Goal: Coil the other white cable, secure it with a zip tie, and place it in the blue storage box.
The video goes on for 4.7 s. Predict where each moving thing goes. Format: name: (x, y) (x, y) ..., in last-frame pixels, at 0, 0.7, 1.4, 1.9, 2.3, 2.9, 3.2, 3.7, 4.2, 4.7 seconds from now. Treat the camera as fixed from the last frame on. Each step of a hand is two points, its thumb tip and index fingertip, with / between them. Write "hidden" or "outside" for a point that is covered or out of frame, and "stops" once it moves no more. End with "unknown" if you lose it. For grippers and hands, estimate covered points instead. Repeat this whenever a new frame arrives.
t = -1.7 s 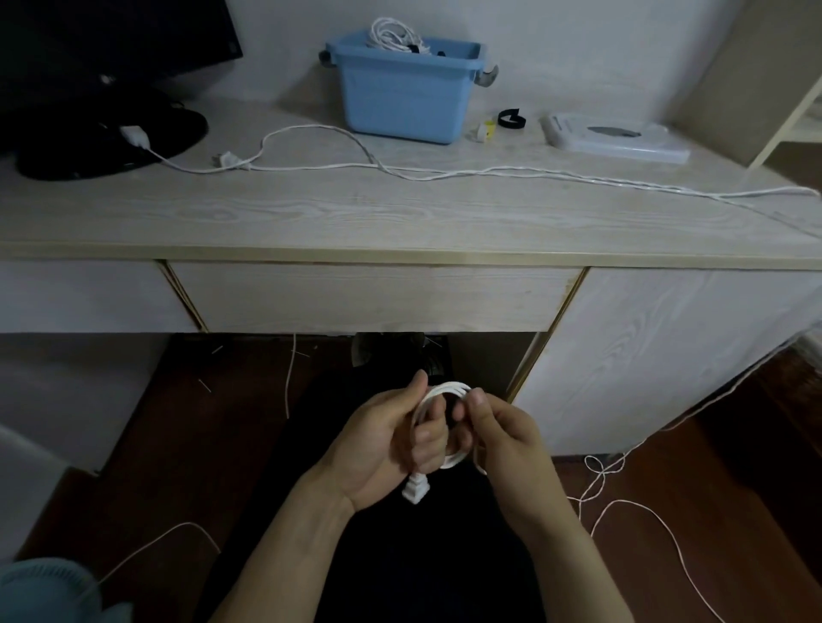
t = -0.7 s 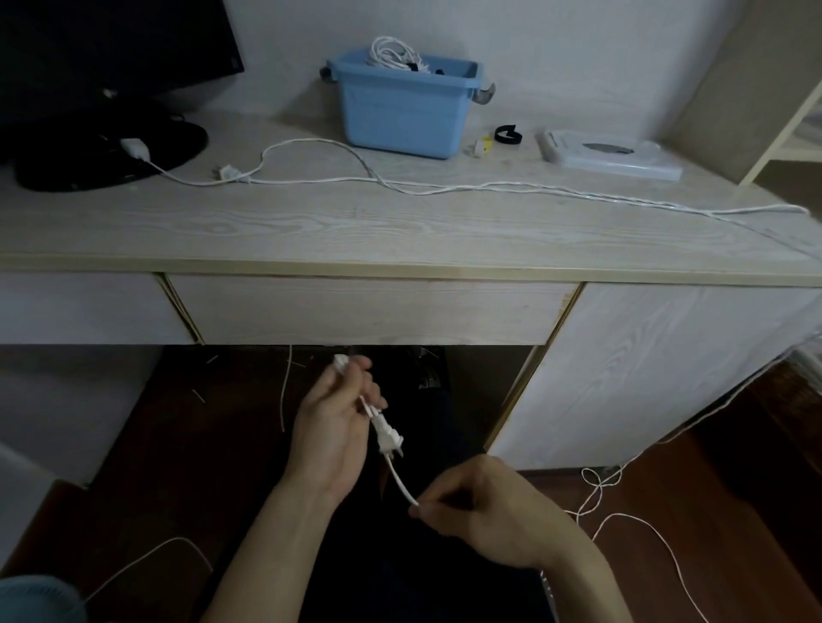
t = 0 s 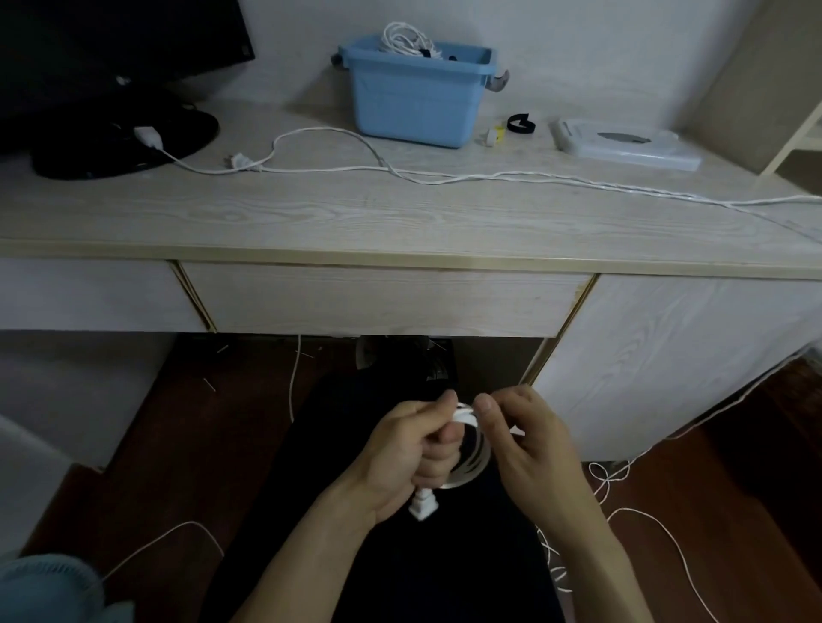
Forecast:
short white extension cable: (462, 447) (392, 383) (428, 450) (431, 418) (366, 405) (419, 449) (416, 450) (405, 400) (398, 397) (405, 400)
left hand: (457, 390)/(442, 439) (343, 356)/(352, 368) (448, 404)/(451, 453) (392, 373)/(388, 401) (317, 364)/(333, 353) (436, 411)/(429, 469) (418, 394)/(384, 436) (367, 357)/(377, 385) (367, 364)/(390, 403) (368, 368)/(382, 419)
right hand: (479, 401)/(472, 420) (471, 422)/(465, 427) (446, 427)/(441, 419) (444, 422)/(437, 438) (445, 448)/(440, 454) (424, 451)/(454, 433) (440, 423)/(443, 440) (452, 427)/(436, 423) (424, 428)/(431, 411) (436, 420)/(399, 441)

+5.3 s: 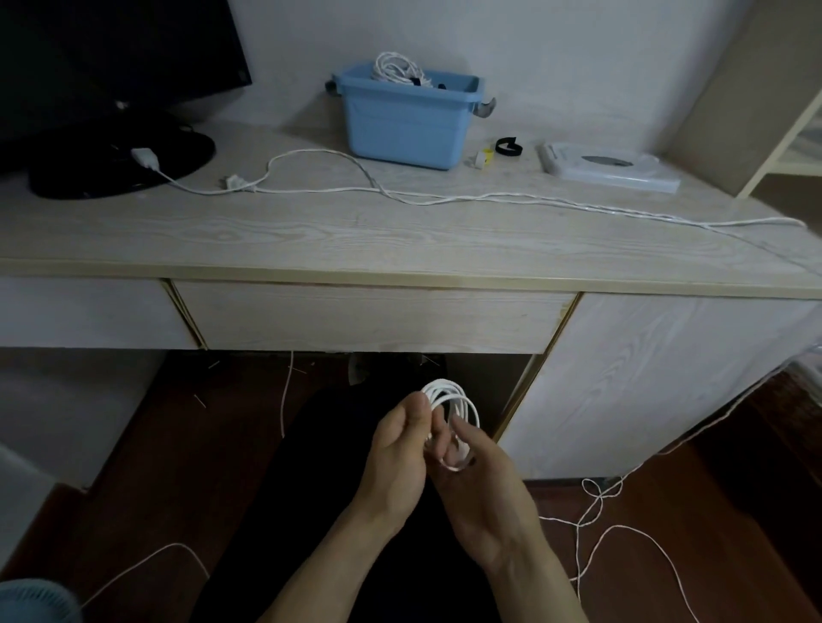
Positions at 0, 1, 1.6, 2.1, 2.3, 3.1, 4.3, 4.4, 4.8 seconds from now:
short white extension cable: (450, 414) (473, 215) (433, 111) (395, 111) (388, 115) (385, 113) (400, 114) stops
white strap cable tie: (478, 161) (478, 161) (475, 158) (474, 157) (469, 159) (412, 147) (424, 141) stops
left hand: (420, 389)/(440, 439) (454, 168)/(466, 190) (408, 73)/(400, 88) (371, 82)/(364, 101) (368, 82)/(367, 108) (402, 117)/(394, 122) (402, 116)/(399, 140) (400, 121)/(408, 138) (399, 129)/(407, 128)
right hand: (451, 419)/(417, 423) (490, 197)/(476, 204) (471, 111)/(455, 139) (470, 158)/(484, 151) (480, 150)/(481, 144) (411, 142)/(410, 137) (415, 133)/(408, 138) (412, 128)/(401, 136) (405, 129)/(398, 134)

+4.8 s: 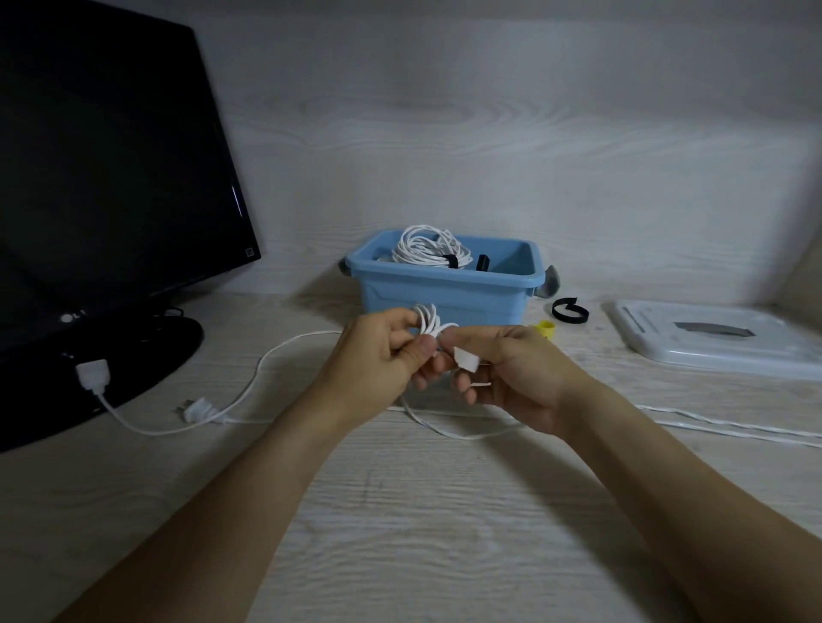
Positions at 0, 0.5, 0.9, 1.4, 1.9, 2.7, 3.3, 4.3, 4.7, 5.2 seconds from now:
short white extension cable: (430, 326) (431, 332) (427, 325) (426, 332) (430, 331) (431, 338) (422, 356) (446, 389) (440, 392) (458, 377)
white strap cable tie: (465, 358) (461, 366) (464, 361) (461, 367) (454, 361) (441, 341) (446, 351) (452, 363) (444, 373) (457, 353)
left hand: (431, 339)/(442, 335) (450, 357)/(456, 326) (451, 350)/(446, 371) (452, 364)/(460, 350) (434, 360)/(445, 334) (427, 331)/(438, 335) (439, 347)/(446, 358) (450, 372)/(437, 400) (440, 376)/(431, 395) (444, 348)/(447, 334)
right hand: (441, 342)/(429, 353) (439, 329)/(422, 347) (434, 334)/(438, 353) (440, 355)/(435, 351) (442, 354)/(435, 353) (454, 365)/(453, 346) (450, 336)/(439, 327) (450, 334)/(455, 337) (441, 347)/(450, 356) (455, 356)/(449, 350)

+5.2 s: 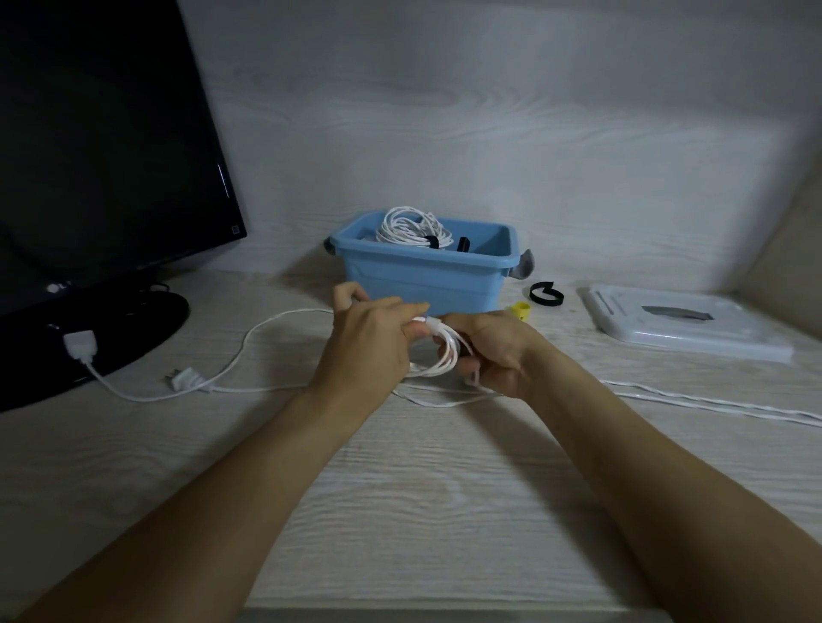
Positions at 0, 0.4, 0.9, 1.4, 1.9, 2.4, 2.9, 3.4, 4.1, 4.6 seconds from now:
short white extension cable: (434, 349) (423, 355) (403, 360) (402, 366) (424, 354) (425, 351) (410, 316) (421, 284) (497, 209) (493, 224)
white strap cable tie: (433, 325) (419, 334) (398, 336) (409, 327) (428, 333) (437, 319) (408, 285) (428, 248) (502, 182) hidden
left hand: (421, 322)/(425, 309) (404, 329)/(413, 339) (383, 326)/(375, 353) (397, 329)/(396, 355) (426, 336)/(429, 337) (439, 317)/(435, 327) (391, 284)/(404, 296) (394, 286)/(402, 310) (402, 302)/(384, 258) (413, 372)/(415, 323)
right hand: (432, 330)/(427, 324) (435, 304)/(430, 317) (393, 349)/(392, 336) (412, 318)/(418, 326) (420, 303)/(427, 322) (440, 291)/(432, 283) (424, 289)/(417, 319) (411, 301)/(415, 300) (490, 215)/(486, 222) (457, 231)/(456, 232)

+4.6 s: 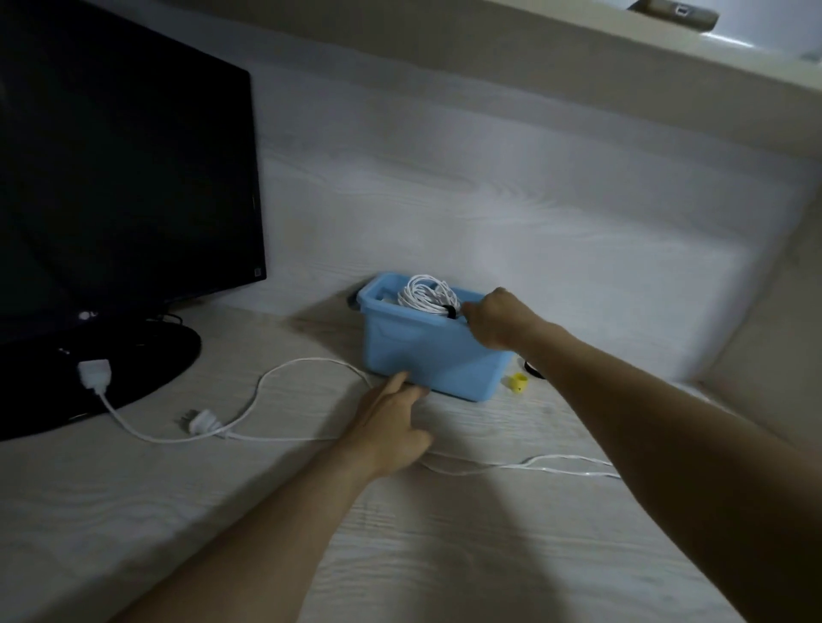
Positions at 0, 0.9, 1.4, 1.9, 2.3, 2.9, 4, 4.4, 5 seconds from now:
short white extension cable: (508, 305) (498, 321) stops
long white extension cable: (514, 465) (461, 457) (471, 492) (478, 527) (509, 612) outside (646, 544) (598, 507) (626, 527)
left hand: (426, 436)/(426, 385) (417, 431)/(416, 436) (352, 424)/(339, 424) (353, 417)/(395, 382) (349, 436)/(337, 410) (374, 444)/(371, 443) (352, 338)/(342, 335) (339, 288)/(318, 286) (397, 461)/(369, 422)
right hand: (473, 306)/(470, 305) (479, 429)/(482, 440) (484, 443)/(476, 436) (465, 458)/(476, 464) (455, 533)/(470, 517) (549, 546)/(557, 558) (727, 498)/(728, 517) (622, 499)/(625, 467) (661, 477)/(664, 488)

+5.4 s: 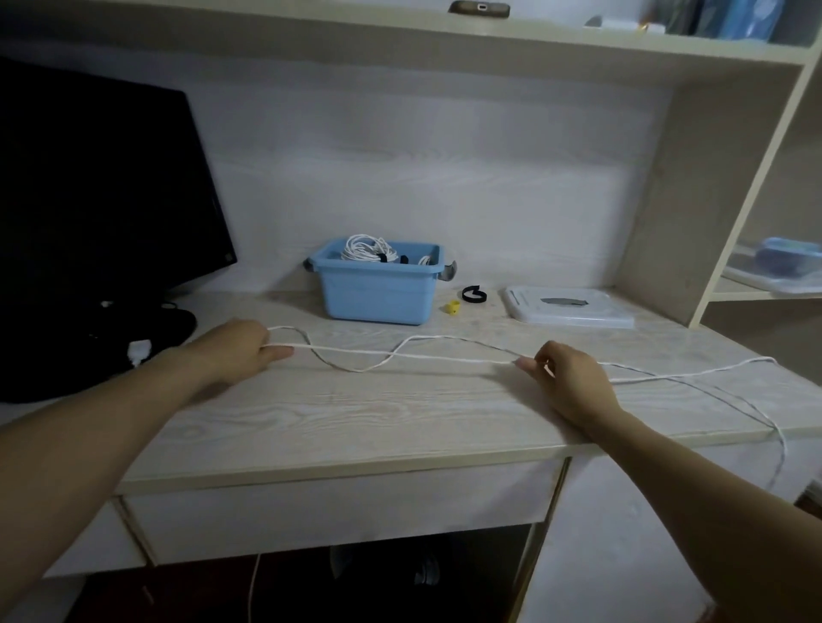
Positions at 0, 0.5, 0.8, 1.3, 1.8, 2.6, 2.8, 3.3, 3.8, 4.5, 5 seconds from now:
long white extension cable: (411, 356) (432, 295) (481, 296) (556, 362) (611, 404) (462, 532) outside outside outside (439, 619) outside
left hand: (290, 346)/(256, 364) (248, 280)/(230, 307) (259, 295)/(261, 299) (412, 333)/(411, 345) (466, 406)/(493, 414) (378, 588)/outside (360, 611)/outside outside outside (365, 576)/(372, 621) (368, 589)/(389, 590)
right hand: (517, 357)/(538, 369) (626, 308)/(647, 323) (715, 316)/(742, 332) outside (753, 484)/(766, 505) (553, 529)/(553, 540) outside outside outside outside outside

